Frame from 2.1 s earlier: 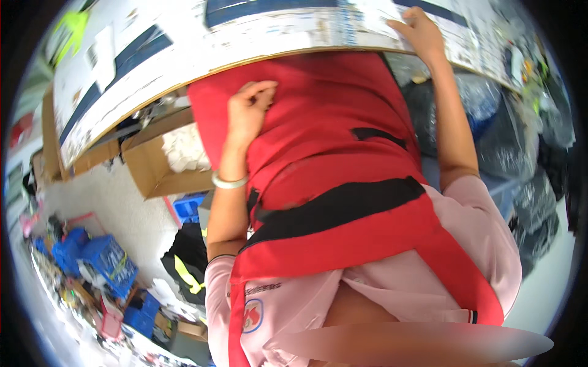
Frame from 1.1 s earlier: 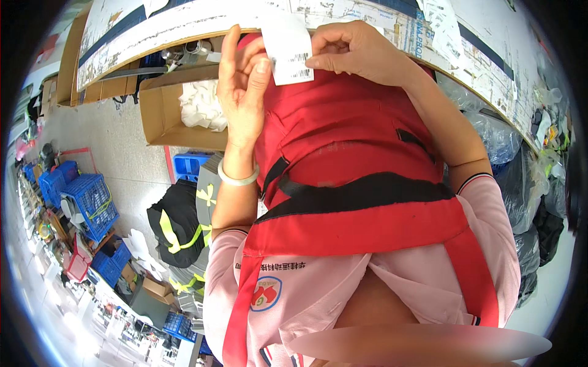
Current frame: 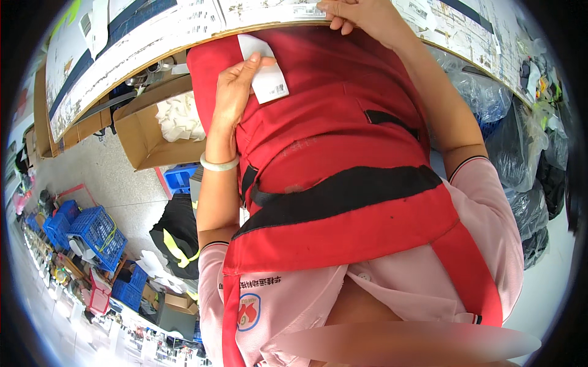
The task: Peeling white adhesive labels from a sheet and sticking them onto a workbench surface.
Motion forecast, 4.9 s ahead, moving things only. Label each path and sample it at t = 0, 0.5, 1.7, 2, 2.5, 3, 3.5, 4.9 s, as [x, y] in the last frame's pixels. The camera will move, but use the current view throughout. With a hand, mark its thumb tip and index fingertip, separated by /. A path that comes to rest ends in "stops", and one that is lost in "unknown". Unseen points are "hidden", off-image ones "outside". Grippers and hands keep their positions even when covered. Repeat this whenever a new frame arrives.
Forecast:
short white label backing strip: [264, 70] [263, 68] [261, 67] [259, 72] [266, 70] [270, 60] [274, 60] [270, 70]
small white barcode label: [308, 12] [301, 7] [301, 8] [343, 6] hidden hidden hidden hidden
small white barcode label: [272, 93] [272, 89] [272, 88] [267, 89] [275, 81] [275, 68] [286, 70] [303, 12]
left hand: [255, 54]/[273, 63] [260, 57]/[272, 58] [258, 58]/[267, 56] [259, 71]/[261, 59] [265, 66]/[268, 52] [280, 73]/[284, 67] [277, 67]/[285, 72] [256, 52]/[280, 66]
right hand: [327, 4]/[325, 8] [316, 3]/[318, 9] [315, 3]/[316, 9] [362, 2]/[358, 6] [384, 15]/[386, 16] [293, 67]/[293, 68] [298, 58]/[295, 56] [313, 4]/[315, 10]

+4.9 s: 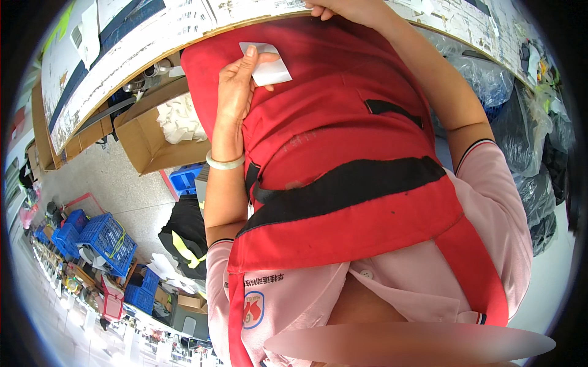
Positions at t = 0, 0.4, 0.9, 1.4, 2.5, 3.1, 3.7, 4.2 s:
short white label backing strip: [266, 64] [270, 63] [252, 67] [179, 128] hidden hidden hidden hidden
long white barcode label strip: hidden hidden hidden hidden hidden [193, 40] [248, 87] [253, 89]
small white barcode label: [294, 4] outside outside hidden hidden hidden hidden hidden
left hand: [250, 48]/[276, 60] [253, 48]/[275, 58] [245, 70]/[246, 56] [171, 127]/[172, 121] [178, 77]/[173, 72] [174, 62]/[207, 50] [250, 53]/[257, 54] [257, 61]/[259, 57]
right hand: outside/[307, 1] outside outside outside [209, 33]/[193, 13] [220, 61]/[214, 55] [266, 43]/[262, 46] [270, 55]/[265, 62]

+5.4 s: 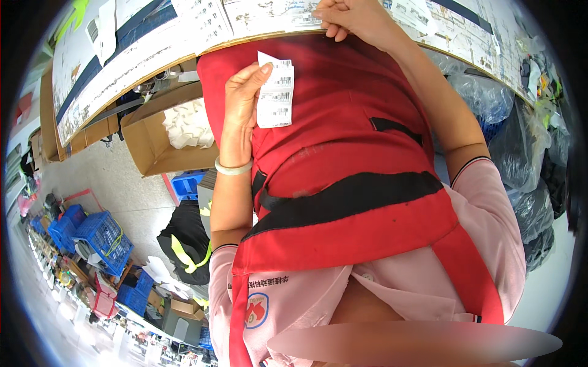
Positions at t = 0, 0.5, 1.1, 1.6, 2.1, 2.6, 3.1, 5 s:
long white barcode label strip: [275, 92] [275, 92] [274, 91] [271, 91] [280, 91] [288, 90] [275, 101] [279, 99]
small white barcode label: [301, 15] [300, 17] [298, 17] [410, 18] [401, 18] hidden hidden hidden
small white barcode label: [278, 69] [279, 68] [278, 67] [272, 65] [282, 66] [291, 66] [283, 53] [303, 21]
small white barcode label: [277, 82] [278, 80] [277, 79] [272, 77] [282, 80] [290, 83] [276, 84] [279, 82]
left hand: [267, 68]/[273, 65] [267, 67]/[272, 65] [266, 65]/[272, 65] [262, 65]/[268, 64] [269, 66]/[274, 63] [281, 69]/[283, 63] [259, 57]/[270, 64] [260, 57]/[272, 61]
right hand: [322, 10]/[323, 17] [317, 12]/[319, 19] [314, 14]/[317, 19] [420, 8]/[425, 14] [413, 16]/[431, 24] [304, 61]/[301, 61] [306, 52]/[302, 47] [313, 13]/[318, 17]

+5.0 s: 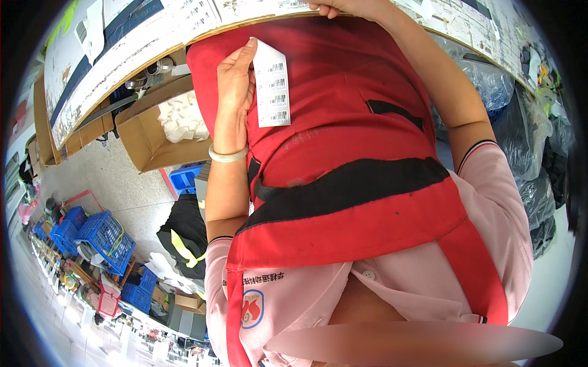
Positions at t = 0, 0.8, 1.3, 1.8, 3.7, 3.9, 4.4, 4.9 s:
long white barcode label strip: [272, 84] [268, 86] [267, 83] [271, 85] [285, 86] stops
small white barcode label: [294, 5] outside hidden hidden hidden hidden hidden hidden
small white barcode label: [271, 68] [269, 70] [264, 68] [266, 67] [294, 5] stops
left hand: [250, 43]/[263, 46] [243, 43]/[257, 45] [231, 41]/[243, 35] [250, 49]/[252, 23] [271, 48]/[288, 58] [271, 48]/[288, 58] [271, 50]/[287, 57] [278, 55]/[286, 52]
right hand: outside/[309, 0] [416, 1]/[425, 3] [278, 80]/[285, 84] [279, 78]/[284, 81] outside/[310, 2] outside/[309, 1] stops

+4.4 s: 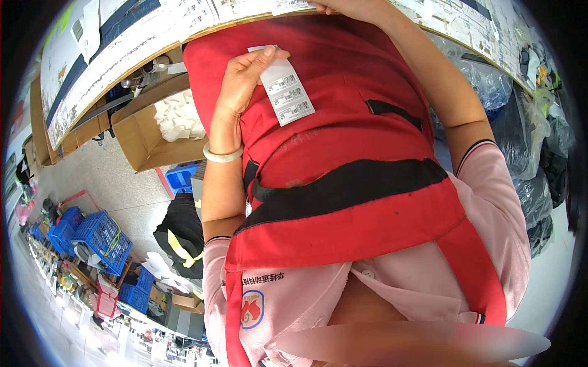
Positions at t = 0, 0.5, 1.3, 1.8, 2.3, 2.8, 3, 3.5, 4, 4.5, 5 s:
long white barcode label strip: [284, 85] [284, 85] [303, 78] [304, 77] [304, 78] [297, 70] [296, 75] [295, 75] [298, 67] [297, 66] [294, 57]
small white barcode label: [291, 5] [290, 4] [303, 4] [312, 4] [299, 4] outside [292, 20] [291, 25] [299, 2] [290, 6] hidden
left hand: [269, 48]/[285, 56] [276, 53]/[284, 50] [294, 49]/[294, 9] [294, 49]/[295, 10] [296, 50]/[296, 13] [285, 35]/[291, 28] [279, 32]/[288, 28] [278, 35]/[285, 32] [285, 30]/[289, 29] [285, 31]/[288, 30] [281, 20]/[282, 19]
right hand: outside outside outside outside outside outside [307, 8]/[300, 16] [309, 20]/[304, 22] outside outside [321, 11]/outside

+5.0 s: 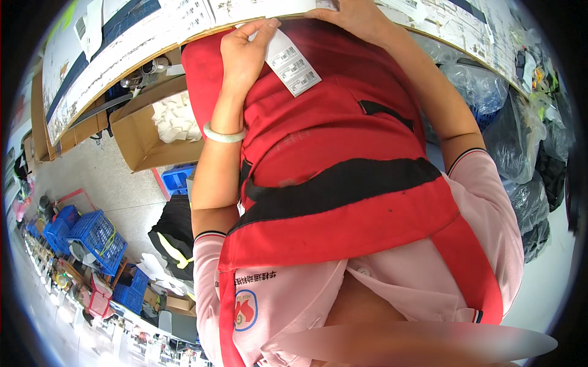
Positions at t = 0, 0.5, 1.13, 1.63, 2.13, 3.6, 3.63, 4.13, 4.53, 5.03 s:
long white barcode label strip: [287, 60] [285, 58] [285, 59] [284, 61] [283, 60] [282, 61] [282, 61] [281, 62] [280, 61] [277, 67]
left hand: [275, 23]/[277, 22] [272, 23]/[275, 21] [270, 26]/[273, 23] [268, 29]/[273, 27] [266, 31]/[265, 21] [264, 31]/[258, 15] [264, 31]/[258, 16] [263, 31]/[257, 16] [263, 31]/[258, 17] [259, 39]/[255, 24]
right hand: [313, 15]/outside [288, 15]/outside [282, 14]/outside [313, 14]/outside [326, 4]/outside [278, 15]/outside [278, 15]/outside [299, 15]/outside [305, 15]/outside outside

